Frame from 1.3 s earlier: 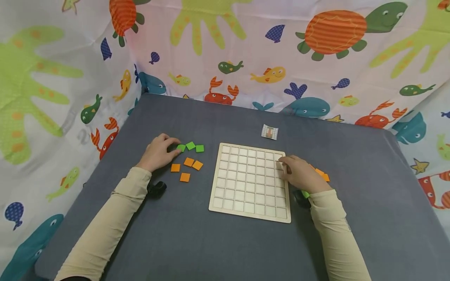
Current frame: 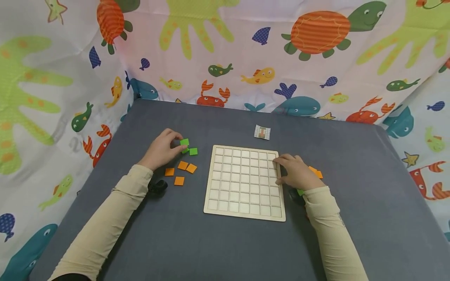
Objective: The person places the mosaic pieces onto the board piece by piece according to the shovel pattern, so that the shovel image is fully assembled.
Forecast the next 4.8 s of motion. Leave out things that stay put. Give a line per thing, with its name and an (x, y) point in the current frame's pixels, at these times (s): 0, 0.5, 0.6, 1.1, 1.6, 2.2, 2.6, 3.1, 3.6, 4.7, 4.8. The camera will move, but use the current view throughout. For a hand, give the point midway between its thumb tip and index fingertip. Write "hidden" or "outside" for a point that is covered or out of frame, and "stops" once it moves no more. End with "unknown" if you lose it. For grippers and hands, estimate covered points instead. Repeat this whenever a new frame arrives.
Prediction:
green square tile: (184, 142) (214, 142) (220, 144) (236, 150) stops
left hand: (188, 144) (217, 145) (222, 146) (239, 151) (240, 152) (241, 153) (239, 151) (224, 145) (195, 144) (190, 150) (190, 149)

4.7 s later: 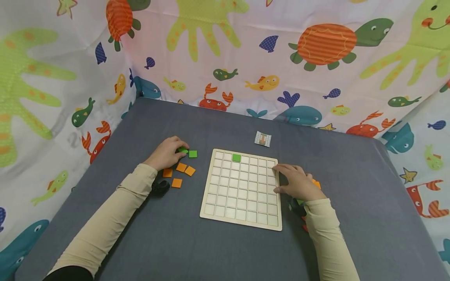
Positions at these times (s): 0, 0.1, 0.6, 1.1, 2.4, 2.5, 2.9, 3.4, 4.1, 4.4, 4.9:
green square tile: (184, 151) (184, 150) (191, 146) (209, 141) (245, 158) stops
left hand: (190, 152) (191, 151) (197, 146) (215, 144) (251, 160) (251, 160) (252, 161) (248, 157) (206, 153) (202, 154) (199, 154)

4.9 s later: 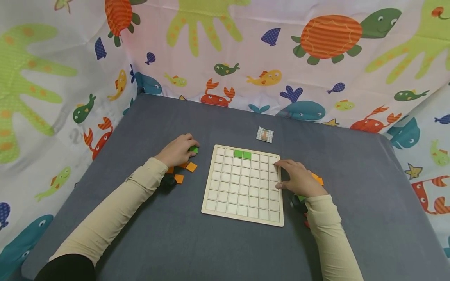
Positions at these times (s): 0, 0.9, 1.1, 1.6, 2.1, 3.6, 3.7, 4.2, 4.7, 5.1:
green square tile: (194, 149) (232, 145) (241, 148) (254, 153) (255, 157) stops
left hand: (200, 151) (237, 147) (246, 150) (258, 154) (261, 158) (230, 152) (221, 152) (186, 162) (175, 169) (176, 164)

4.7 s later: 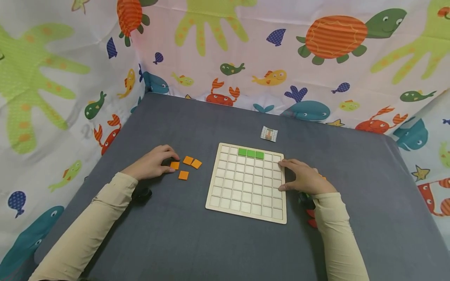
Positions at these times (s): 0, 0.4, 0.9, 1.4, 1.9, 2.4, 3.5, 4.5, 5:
orange square tile: (174, 165) (176, 160) (189, 152) (210, 147) (229, 150) (245, 158) (251, 161) stops
left hand: (180, 165) (182, 161) (194, 155) (214, 149) (234, 150) (247, 160) (253, 163) (203, 155) (194, 161)

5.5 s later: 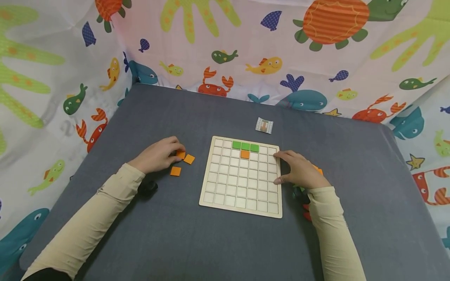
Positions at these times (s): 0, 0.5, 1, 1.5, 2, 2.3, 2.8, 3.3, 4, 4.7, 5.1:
orange square tile: (180, 155) (200, 148) (229, 149) (245, 159) stops
orange square tile: (189, 159) (189, 159) (189, 159) (189, 159) (189, 159) (189, 159) (190, 158) (190, 158) (190, 158) (202, 158) (220, 161)
left hand: (186, 157) (205, 150) (232, 153) (247, 161) (248, 165) (248, 164) (229, 155) (194, 157) (194, 159) (207, 159) (222, 163)

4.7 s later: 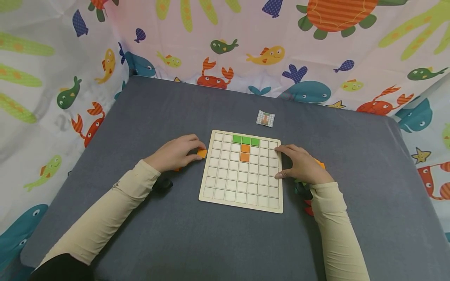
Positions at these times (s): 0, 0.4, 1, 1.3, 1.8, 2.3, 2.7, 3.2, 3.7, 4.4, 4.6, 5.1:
orange square tile: (202, 153) (220, 156) (242, 166) stops
orange square tile: (176, 169) (176, 169) (176, 169) (176, 169) (176, 169) (176, 169) (176, 169) (176, 169) (175, 167) (185, 165) (195, 162) (218, 171)
left hand: (206, 155) (222, 159) (243, 168) (244, 169) (247, 169) (249, 169) (240, 166) (193, 162) (182, 169) (192, 167) (200, 165) (222, 173)

